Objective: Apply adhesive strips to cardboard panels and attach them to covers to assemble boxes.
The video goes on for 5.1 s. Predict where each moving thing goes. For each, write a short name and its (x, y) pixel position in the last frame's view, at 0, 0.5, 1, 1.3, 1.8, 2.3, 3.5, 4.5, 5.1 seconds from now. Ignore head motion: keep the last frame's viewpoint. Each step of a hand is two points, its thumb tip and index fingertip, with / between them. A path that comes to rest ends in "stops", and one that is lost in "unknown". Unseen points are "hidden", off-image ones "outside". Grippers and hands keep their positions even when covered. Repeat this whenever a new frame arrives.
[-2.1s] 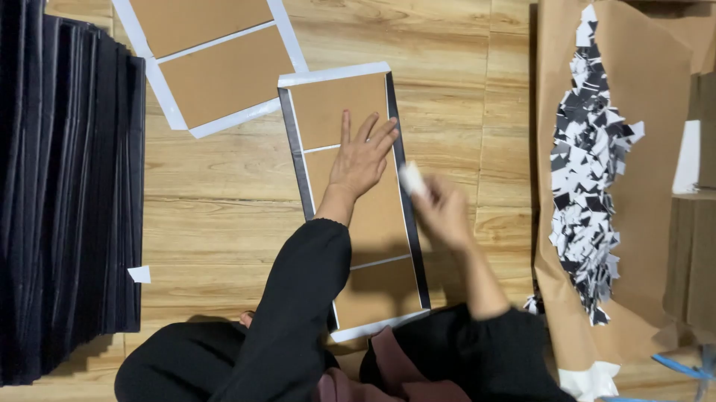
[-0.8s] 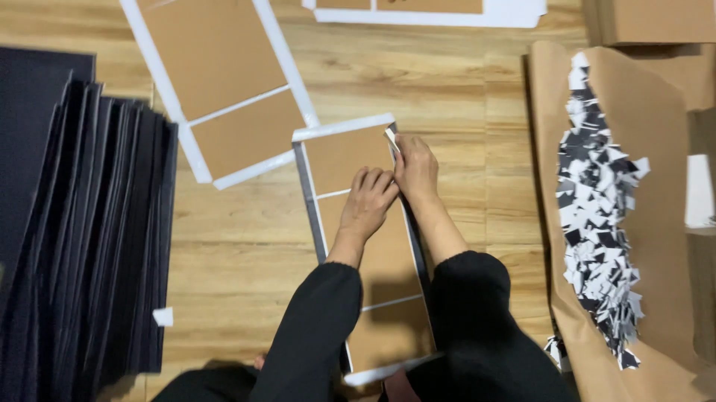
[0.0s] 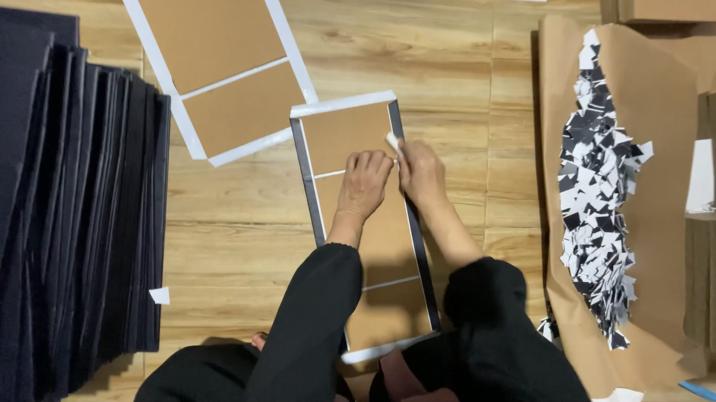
cardboard cover with navy wrap: (365, 227) (366, 224) (366, 226) (366, 225) (366, 224) (363, 223) (364, 234) (330, 252) (313, 263)
white folding tool: (395, 144) (409, 150) (423, 131) (381, 129) (408, 97) (397, 248) (419, 340) (504, 303) (504, 303)
left hand: (386, 168)/(386, 168) (378, 161)/(390, 136) (379, 162)/(393, 132) (377, 162)/(389, 131) (375, 161)/(386, 128) (377, 160)/(391, 133) (336, 261)/(314, 251) (351, 241)/(344, 222) (364, 284)/(369, 274)
right hand: (401, 159)/(399, 148) (411, 163)/(411, 152) (429, 144)/(433, 135) (390, 144)/(391, 136) (408, 112)/(416, 102) (406, 261)/(406, 257) (432, 341)/(423, 334) (453, 269)/(478, 257) (413, 278)/(442, 262)

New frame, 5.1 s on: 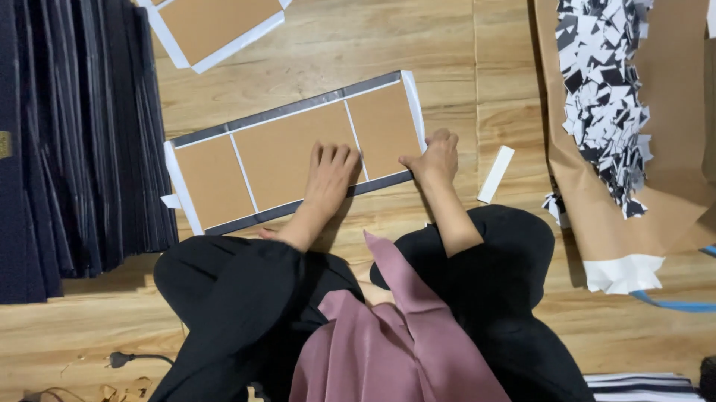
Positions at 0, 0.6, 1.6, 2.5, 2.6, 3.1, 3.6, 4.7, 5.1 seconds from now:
cardboard cover with navy wrap: (299, 152) (293, 154) (286, 158) (286, 158) (287, 157) (286, 156) (283, 160) (309, 36) (315, 149)
white folding tool: (496, 174) (501, 162) (408, 127) (387, 91) (378, 68) (379, 66) (401, 179) (505, 159) (505, 159)
left hand: (350, 167)/(354, 156) (385, 165)/(411, 128) (393, 151)/(402, 131) (387, 149)/(396, 128) (388, 149)/(396, 131) (386, 145)/(392, 131) (393, 145)/(390, 112) outside (210, 166)/(194, 148)
right hand: (402, 163)/(430, 142) (486, 166)/(510, 167) (413, 137)/(416, 134) (396, 106)/(390, 91) (388, 81)/(386, 76) (390, 80)/(383, 70) (410, 187)/(401, 181) (553, 148)/(482, 143) (449, 146)/(442, 141)

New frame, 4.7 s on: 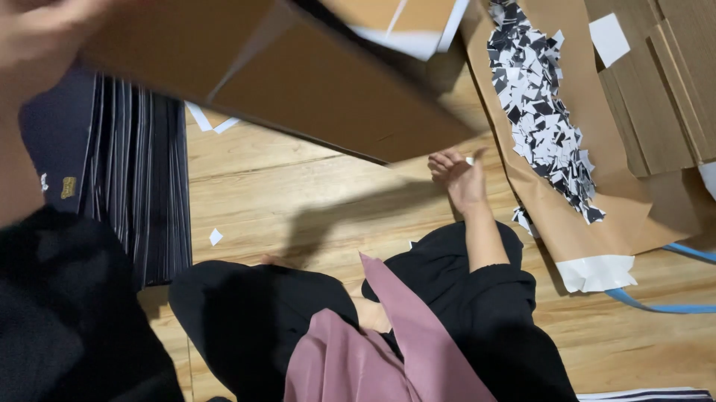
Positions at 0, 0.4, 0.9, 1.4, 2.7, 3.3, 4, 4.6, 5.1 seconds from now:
cardboard cover with navy wrap: (291, 78) (312, 181) (301, 193) (301, 192) (293, 196) (296, 202) (296, 193) (308, 189) (191, 157)
white folding tool: (470, 162) (470, 162) (470, 162) (470, 162) (369, 211) (367, 137) (383, 250) (389, 242) (389, 242)
left hand: (81, 23)/(108, 5) (224, 195)/(212, 183) (362, 206)/(388, 158) (372, 196)/(399, 173) (364, 195)/(373, 179) (363, 198)/(366, 188) (346, 181)/(349, 163) (192, 196)/(229, 217) (2, 132)/outside
right hand: (488, 150)/(438, 155) (417, 165)/(413, 164) (391, 208)/(402, 194) (388, 206)/(379, 197) (378, 228)/(372, 214) (377, 152)/(367, 136) (390, 242)/(386, 245) (343, 194)/(354, 161) (163, 316)/(144, 316)

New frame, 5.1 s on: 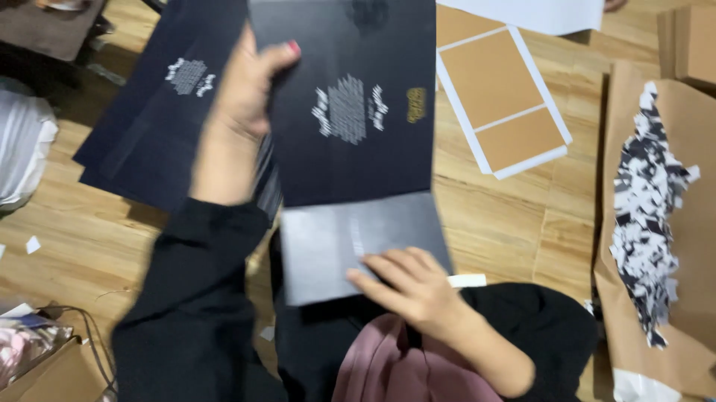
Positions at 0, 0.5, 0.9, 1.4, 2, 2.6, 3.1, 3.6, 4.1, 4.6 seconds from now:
cardboard cover with navy wrap: (352, 128) (190, 114) (205, 177) stops
white folding tool: (467, 280) (467, 280) (467, 280) (467, 280) (467, 280) (467, 280) (454, 284) (511, 215) (539, 241) (577, 277)
cardboard cover with white flaps: (492, 80) (492, 80) (495, 95) (476, 162) (475, 165) (476, 165) (475, 166) (471, 164) (465, 169) (464, 169)
left hand: (297, 52)/(283, 6) (192, 36)/outside (401, 136)/(396, 110) (446, 215)/(455, 183) (507, 196)/(523, 197) (491, 201)/(498, 200) (490, 225)/(507, 213) (482, 213)/(498, 209) (468, 231)/(491, 211) (477, 221)/(495, 209)
right hand: (374, 281)/(354, 273) (350, 131)/(360, 101) (472, 163)/(489, 151) (480, 233)/(518, 227) (484, 230)/(518, 224) (487, 239)/(512, 215) (470, 270)/(466, 266) (528, 232)/(523, 227) (469, 384)/(465, 359) (592, 292)/(591, 282)

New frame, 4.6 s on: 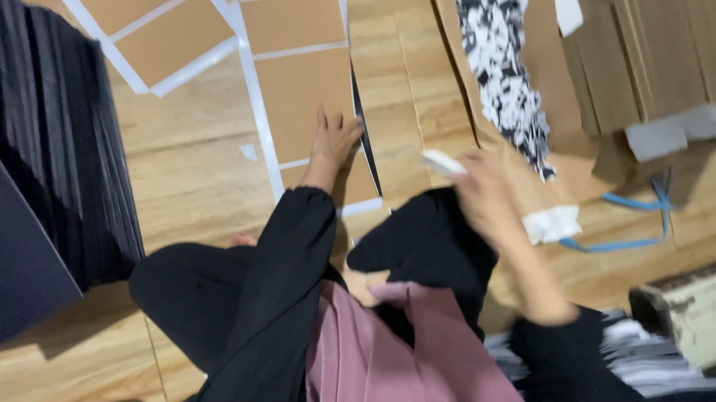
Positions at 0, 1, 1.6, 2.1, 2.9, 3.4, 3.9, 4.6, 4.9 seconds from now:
white folding tool: (444, 163) (368, 170) (364, 187) (353, 116) (356, 58) (342, 74) (333, 27) (325, 17) (334, 51)
left hand: (352, 150)/(363, 129) (349, 164)/(359, 95) (341, 136)/(365, 78) (340, 134)/(349, 65) (334, 106)/(341, 40) (334, 102)/(336, 27) (332, 104)/(338, 41) (330, 108)/(337, 47) (330, 110)/(322, 45)
right hand: (456, 173)/(455, 162) (371, 172)/(377, 174) (376, 184)/(370, 180) (363, 122)/(354, 108) (356, 64)/(356, 46) (349, 79)/(342, 67) (338, 32)/(332, 17) (329, 22)/(326, 13) (343, 52)/(341, 52)

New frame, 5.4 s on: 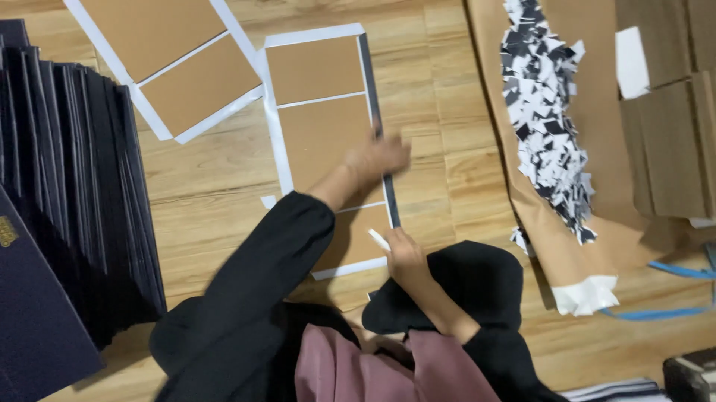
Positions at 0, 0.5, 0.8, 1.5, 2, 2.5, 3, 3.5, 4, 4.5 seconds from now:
white folding tool: (380, 240) (484, 192) (501, 203) (501, 203) (482, 186) (404, 195) (396, 203) (393, 178) (387, 151) (386, 108)
cardboard cover with white flaps: (331, 154) (366, 140) (430, 139) (343, 144) (335, 145) stops
left hand: (389, 171)/(414, 145) (422, 166)/(415, 169) (418, 52)/(401, 0) (395, 157)/(406, 150) (381, 191)/(391, 149) (371, 171)/(387, 149) (371, 167)/(388, 146) (365, 163)/(379, 138) (362, 145)/(381, 129) (359, 118)/(373, 103)
right hand: (384, 247)/(385, 240) (475, 206)/(504, 186) (536, 200)/(465, 174) (391, 204)/(402, 173) (480, 202)/(491, 190) (407, 205)/(407, 194) (402, 216)/(405, 207) (392, 186)/(393, 167) (391, 160)/(389, 150) (387, 119)/(385, 104)

